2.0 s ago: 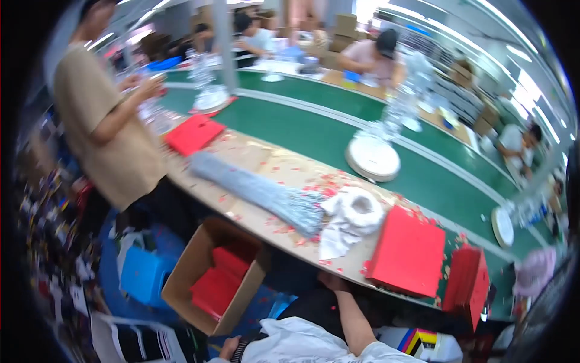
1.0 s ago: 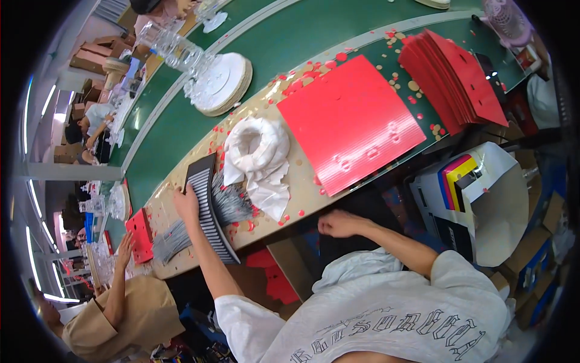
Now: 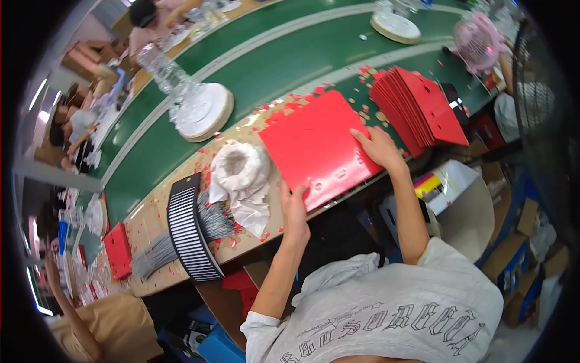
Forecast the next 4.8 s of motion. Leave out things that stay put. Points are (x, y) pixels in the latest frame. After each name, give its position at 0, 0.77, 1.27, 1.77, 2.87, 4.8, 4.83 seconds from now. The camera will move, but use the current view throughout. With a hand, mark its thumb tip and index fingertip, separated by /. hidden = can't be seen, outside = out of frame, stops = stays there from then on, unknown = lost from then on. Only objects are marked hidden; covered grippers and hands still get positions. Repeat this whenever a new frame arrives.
clear plastic castle on round white base: (188, 98) (188, 98) (173, 104) (173, 109) (207, 112) (176, 123) (180, 119)
left hand: (306, 184)/(299, 169) (209, 124)/(173, 118) (164, 79)/(137, 76) (74, 193)/(79, 165) (200, 180)/(154, 152) (100, 185)/(109, 175) (100, 182)/(109, 171)
right hand: (353, 130)/(365, 134) (389, 131)/(389, 123) (365, 182)/(360, 178) (255, 113)/(238, 95) (202, 35)/(225, 50) (109, 189)/(117, 181) (113, 187)/(115, 176)

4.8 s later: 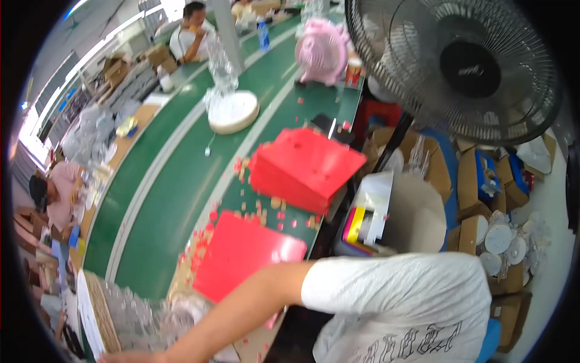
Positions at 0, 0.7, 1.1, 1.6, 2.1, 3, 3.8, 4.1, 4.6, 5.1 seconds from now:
clear plastic castle on round white base: (127, 319) (131, 340) (130, 350) outside outside outside outside stops
red and brown cardboard sheet with holes: (314, 161) (303, 156) (296, 154) (76, 161) (108, 347) (108, 345) (107, 338) (109, 335) (112, 336) (113, 330)
left hand: outside outside outside outside outside outside outside/(90, 353) (110, 360)/(97, 340) (111, 359)/(95, 342) (101, 348)/(93, 335)
right hand: outside (288, 173)/(300, 157) (290, 173)/(299, 167) (123, 58)/(128, 52) (96, 270)/(91, 261) (105, 288)/(99, 276) (107, 300)/(95, 264) (104, 299)/(91, 275) (99, 308)/(91, 290) (100, 302)/(91, 284)

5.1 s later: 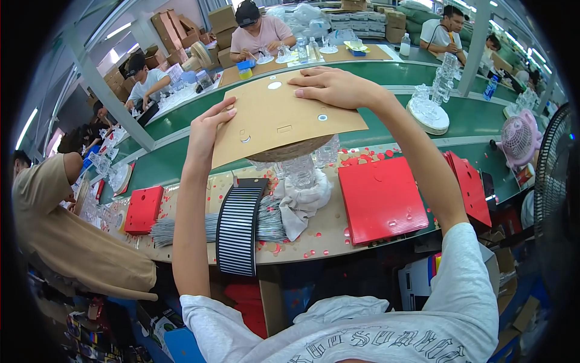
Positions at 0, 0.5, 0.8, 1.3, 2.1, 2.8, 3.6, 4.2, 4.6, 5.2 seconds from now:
red and brown cardboard sheet with holes: (281, 113) (284, 113) (282, 111) (281, 108) (281, 109) (292, 104) (301, 102) (320, 110) (317, 113) (329, 119)
silver twist tie: hidden hidden hidden hidden hidden hidden hidden hidden (280, 234) (326, 203)
left hand: (233, 109)/(234, 99) (244, 108)/(251, 97) (242, 105)/(245, 95) (270, 146)/(270, 113) (256, 116)/(260, 97) (275, 128)/(275, 109) (289, 119)/(287, 105) (290, 110)/(292, 104) (288, 113)/(293, 103) (302, 112)/(305, 102)
right hand: (297, 93)/(292, 81) (297, 93)/(293, 83) (303, 88)/(299, 82) (308, 134)/(296, 117) (300, 120)/(293, 116) (334, 111)/(323, 101) (344, 89)/(340, 84) (286, 235)/(283, 228) (285, 232)/(286, 231) (351, 192)/(348, 191)

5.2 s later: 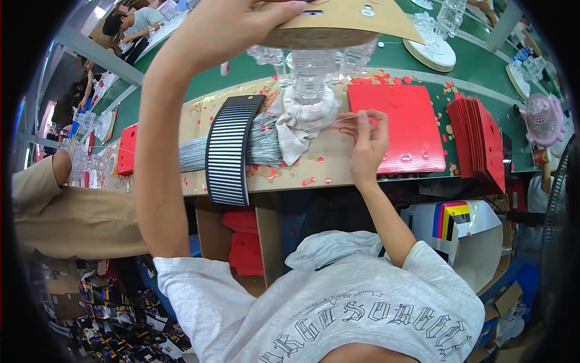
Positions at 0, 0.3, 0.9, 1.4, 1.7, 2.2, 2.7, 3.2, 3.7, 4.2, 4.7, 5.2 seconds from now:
red and brown cardboard sheet with holes: (340, 14) (322, 1) outside outside outside outside outside stops
silver twist tie: (331, 123) (399, 113) (421, 53) outside outside outside outside outside (346, 8) (341, 9) (347, 9) (348, 12)
left hand: (301, 1)/outside (284, 19)/(289, 2) (304, 51)/outside (299, 53)/(321, 5) (294, 58)/(317, 4) (292, 57)/(318, 7) (297, 53)/(320, 6) (296, 54)/(316, 8) (300, 51)/(321, 4) (296, 57)/(317, 9) (293, 59)/outside (298, 58)/outside
right hand: (362, 113)/(358, 111) (448, 111)/(442, 107) unknown

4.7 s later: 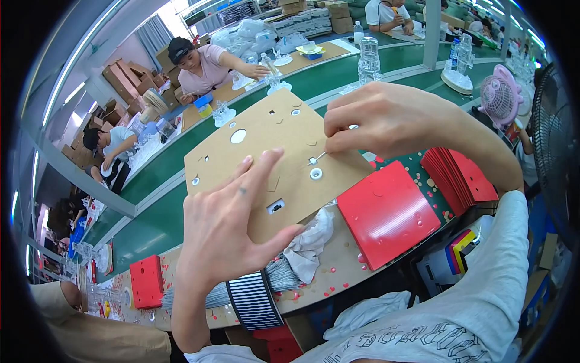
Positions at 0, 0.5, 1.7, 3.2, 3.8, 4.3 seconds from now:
clear plastic castle on round white base: hidden hidden (292, 218) (302, 215) (302, 215) (306, 226)
red and brown cardboard sheet with holes: (269, 156) (274, 160) (275, 170) (266, 166) (261, 174) (270, 180)
silver twist tie: (323, 154) (324, 156) (305, 164) (241, 195) (370, 126) (255, 202)
left hand: (295, 228)/(282, 152) (300, 226)/(278, 131) (292, 163)/(281, 165) (225, 184)/(227, 197) (255, 244)/(227, 223) (262, 241)/(241, 221)
right hand: (353, 142)/(346, 139) (353, 145)/(343, 144) (342, 200)/(327, 158) (251, 188)/(240, 186) (252, 181)/(236, 176) (277, 189)/(266, 193)

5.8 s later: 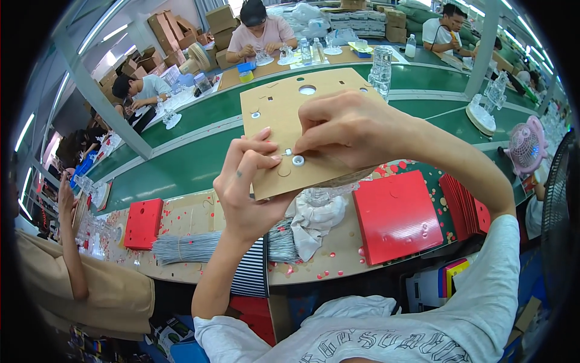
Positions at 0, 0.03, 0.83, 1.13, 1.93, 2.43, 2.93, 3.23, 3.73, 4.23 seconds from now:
red and brown cardboard sheet with holes: (313, 132) (313, 133) (316, 124) (312, 121) (316, 126) (321, 125) (315, 125) (319, 129) (327, 129) (333, 143)
silver twist tie: (426, 118) (427, 119) (418, 117) (399, 114) (388, 123) (390, 126) (353, 124) (368, 127) (361, 127) (389, 139)
left hand: (304, 179)/(276, 162) (305, 179)/(276, 161) (313, 179)/(250, 109) (292, 174)/(263, 123) (257, 142)/(257, 149) (269, 126)/(266, 126) (271, 123)/(264, 115) (273, 121)/(266, 112) (339, 131)/(331, 105) (352, 145)/(347, 105)
right hand: (313, 153)/(307, 149) (316, 151)/(309, 148) (320, 146)/(316, 143) (309, 157)/(302, 145) (313, 182)/(301, 147) (315, 193)/(299, 159) (436, 100)/(420, 107) (442, 35)/(430, 25) outside (379, 87)/(358, 88)

